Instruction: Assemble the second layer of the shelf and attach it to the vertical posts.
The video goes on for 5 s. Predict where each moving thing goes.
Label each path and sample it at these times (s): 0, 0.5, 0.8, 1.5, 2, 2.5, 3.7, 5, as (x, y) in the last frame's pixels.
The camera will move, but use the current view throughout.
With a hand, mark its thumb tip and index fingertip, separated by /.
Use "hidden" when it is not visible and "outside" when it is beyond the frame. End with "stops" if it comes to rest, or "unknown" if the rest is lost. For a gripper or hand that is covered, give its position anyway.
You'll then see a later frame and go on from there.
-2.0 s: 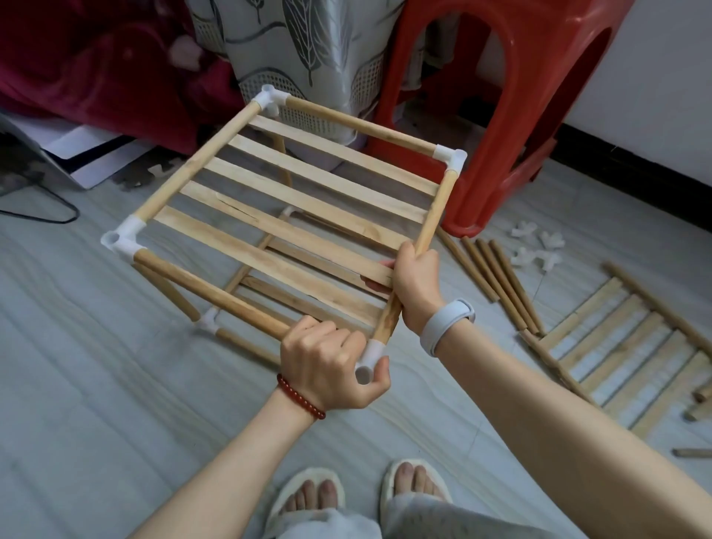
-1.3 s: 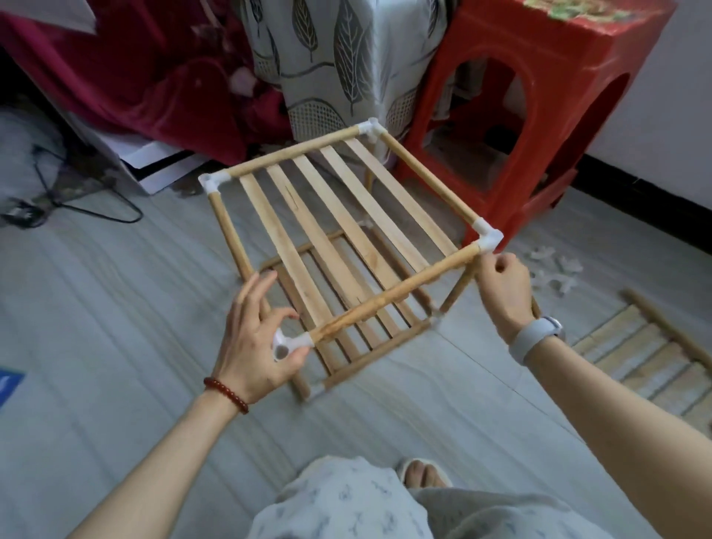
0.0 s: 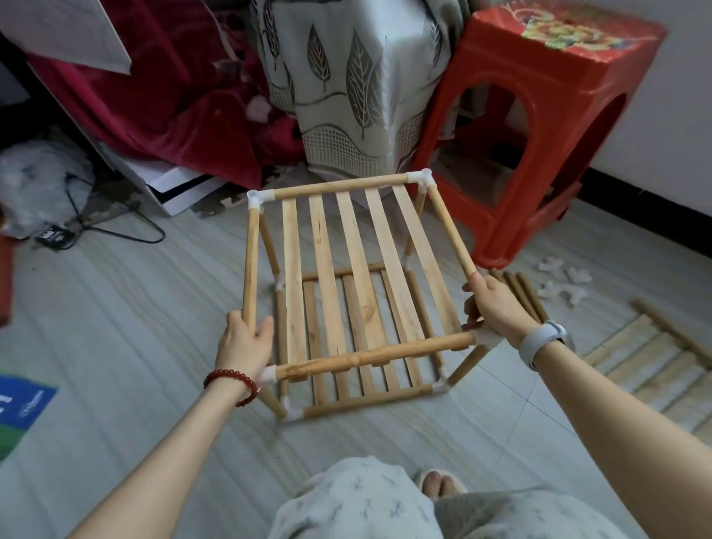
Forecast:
wooden slatted shelf frame: (354, 289) (355, 289) (352, 300) (363, 273) (367, 273) (364, 273) (364, 289) (364, 304)
round wooden post: (533, 298) (533, 298) (533, 298) (533, 298) (539, 290) (533, 295) (441, 204) (630, 271)
round wooden post: (521, 298) (521, 298) (521, 298) (521, 298) (534, 288) (530, 290) (354, 257) (372, 305)
round wooden post: (500, 280) (500, 280) (500, 280) (500, 280) (542, 278) (541, 280) (370, 255) (386, 330)
left hand: (266, 312)/(254, 321) (312, 318)/(294, 286) (351, 289)/(346, 266) (469, 227)/(441, 189) (471, 228)/(447, 190) (470, 228)/(445, 191) (356, 227)/(346, 221) (439, 381)/(423, 301)
right hand: (472, 272)/(463, 292) (453, 280)/(468, 251) (477, 302)/(466, 289) (544, 330)/(555, 326) (525, 336)/(543, 322) (532, 334)/(536, 335) (452, 254)/(448, 239) (547, 275)/(554, 268)

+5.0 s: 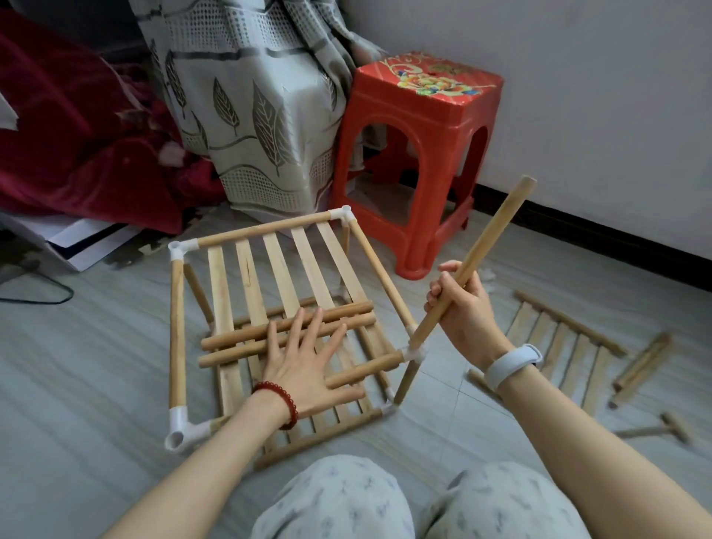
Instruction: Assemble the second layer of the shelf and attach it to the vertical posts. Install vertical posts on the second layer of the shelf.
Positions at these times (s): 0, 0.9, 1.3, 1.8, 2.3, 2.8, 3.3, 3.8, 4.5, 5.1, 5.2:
wooden slatted shelf frame: (289, 328) (304, 313) (302, 314) (303, 318) (306, 322) (305, 322) (306, 305) (305, 294) (306, 296) (302, 290) (299, 294)
round wooden post: (472, 263) (482, 244) (469, 241) (471, 244) (473, 249) (454, 233) stops
round wooden post: (287, 325) (311, 306) (313, 304) (309, 305) (315, 306) (306, 306) (227, 268) (120, 311) (93, 339) (127, 333) (135, 341)
round wooden post: (287, 340) (314, 319) (316, 317) (312, 318) (319, 319) (306, 301) stops
left hand: (365, 385)/(345, 316) (385, 343)/(358, 290) (382, 344)/(357, 291) (384, 342)/(359, 290) (384, 344)/(359, 293) (310, 313)/(315, 299) (255, 279)/(250, 272) (208, 308)/(193, 303) (214, 297)/(215, 337) (253, 298)/(250, 331) (268, 288)/(264, 327)
right hand: (436, 277)/(438, 270) (443, 245)/(450, 277) (441, 250)/(444, 273) (453, 224)/(450, 252) (445, 244)/(450, 260) (414, 313)/(422, 334) (347, 332)/(340, 320) (357, 321)/(329, 307) (282, 344)/(263, 318) (308, 337)/(282, 322) (317, 337)/(292, 320)

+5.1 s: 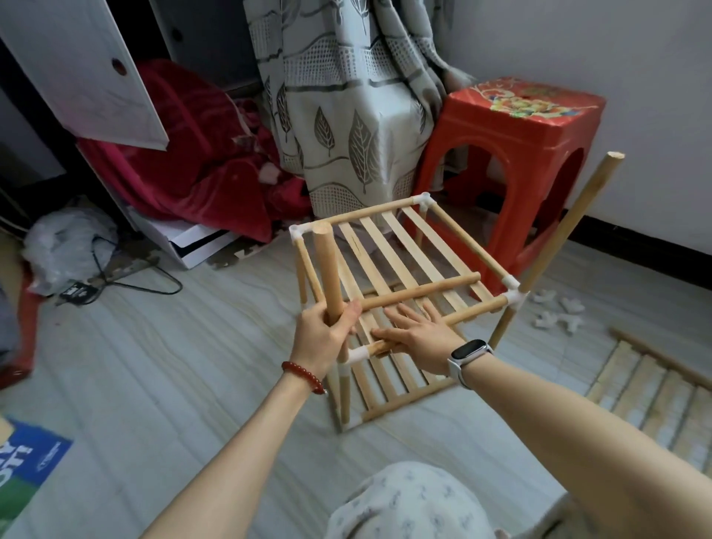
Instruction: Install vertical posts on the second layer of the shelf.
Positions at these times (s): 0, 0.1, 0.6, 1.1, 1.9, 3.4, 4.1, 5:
wooden slatted shelf frame: (395, 295) (393, 297) (408, 291) (434, 320) (455, 342) (432, 295) (428, 289) (423, 295)
round wooden post: (332, 287) (347, 290) (420, 302) (578, 169) stops
round wooden post: (414, 292) (414, 292) (414, 292) (414, 292) (572, 318) (644, 284) (641, 298) (615, 299)
left hand: (358, 294)/(354, 324) (377, 285)/(371, 321) (437, 329)/(436, 315) (440, 350)/(433, 319) (390, 343)/(391, 336) (518, 357)/(480, 311) (514, 351)/(476, 307) (508, 354)/(472, 311)
right hand: (392, 343)/(367, 325) (401, 343)/(377, 324) (448, 336)/(427, 322) (596, 371)/(577, 355) (556, 364)/(563, 332) (605, 282)/(609, 272) (576, 327)/(572, 324) (572, 330)/(564, 323)

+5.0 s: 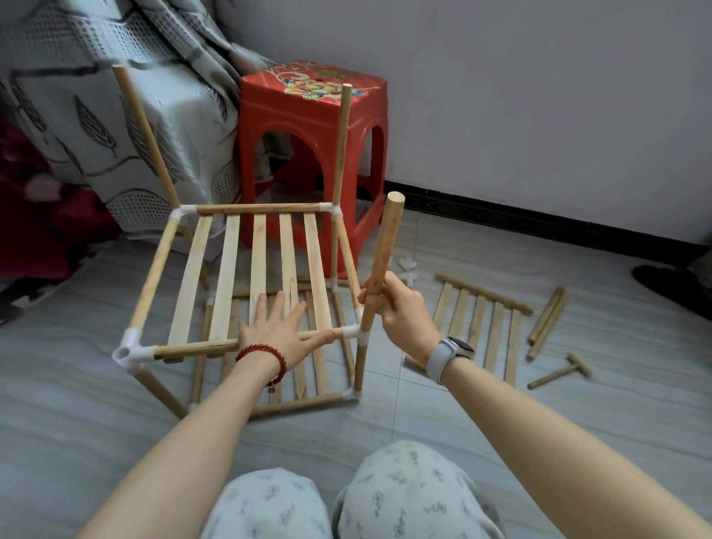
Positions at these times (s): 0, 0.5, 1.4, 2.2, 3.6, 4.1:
wooden slatted shelf frame: (256, 295) (208, 303) (221, 295) stops
round wooden post: (380, 262) (321, 252) (327, 235) stops
round wooden post: (371, 273) (371, 273) (371, 273) (355, 278) outside outside
left hand: (335, 331)/(304, 298) (289, 326)/(258, 298) (377, 316)/(372, 303) (369, 338)/(353, 314) (6, 320)/(16, 321) (18, 335)/(6, 331)
right hand: (374, 294)/(363, 290) (322, 284)/(315, 284) (418, 310)/(410, 307) (375, 302)/(371, 296) (174, 306)/(156, 295) (233, 334)/(199, 332)

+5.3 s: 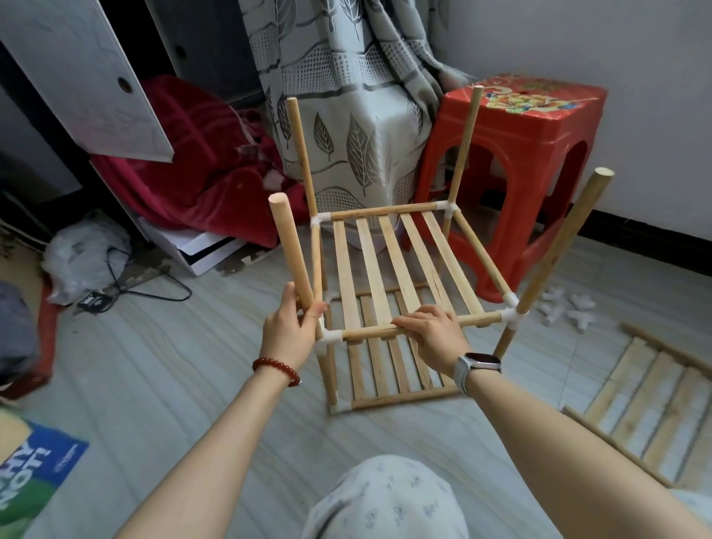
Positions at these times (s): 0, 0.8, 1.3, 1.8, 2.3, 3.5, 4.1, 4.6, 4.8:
wooden slatted shelf frame: (400, 289) (400, 291) (400, 289) (403, 295) (407, 290) (378, 307) stops
round wooden post: (296, 264) (297, 263) (314, 262) (300, 267) (302, 269) hidden hidden hidden hidden
white plastic corner connector: (552, 312) (552, 312) (552, 312) (552, 312) (552, 312) (552, 312) (552, 312) (574, 312) (585, 312)
white plastic corner connector: (581, 319) (581, 319) (581, 319) (581, 319) (581, 319) (581, 319) (581, 319) (587, 342) (590, 352)
left hand: (323, 298)/(312, 299) (322, 284)/(321, 292) (330, 260)/(332, 291) (327, 276)/(321, 303) (323, 274)/(323, 300) (649, 337)/(635, 320) (557, 325)/(557, 299) (541, 325)/(545, 319) (537, 335)/(539, 330)
right hand: (412, 325)/(389, 315) (410, 329)/(388, 319) (414, 330)/(389, 319) (415, 333)/(390, 323) (416, 330)/(386, 317) outside/(701, 354) (597, 332)/(595, 316) (584, 337)/(578, 329) (596, 355)/(587, 347)

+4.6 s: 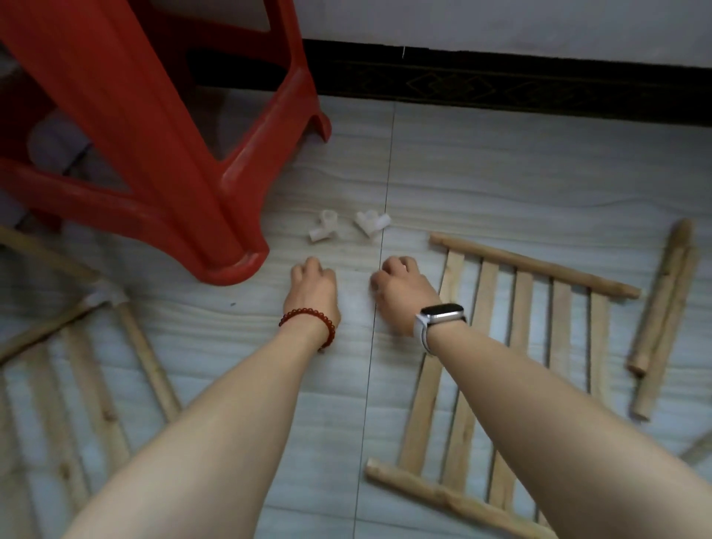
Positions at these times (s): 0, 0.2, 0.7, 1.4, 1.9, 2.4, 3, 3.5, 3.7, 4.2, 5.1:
white plastic corner connector: (328, 290) (329, 305) (340, 395) hidden hidden hidden hidden hidden hidden hidden hidden
white plastic corner connector: (388, 301) (394, 318) (520, 330) hidden hidden hidden hidden hidden hidden hidden hidden
left hand: (316, 297)/(325, 278) (311, 322)/(317, 307) (372, 341)/(356, 373) unknown
right hand: (385, 289)/(376, 272) (406, 316)/(393, 303) (497, 346)/(480, 273) unknown

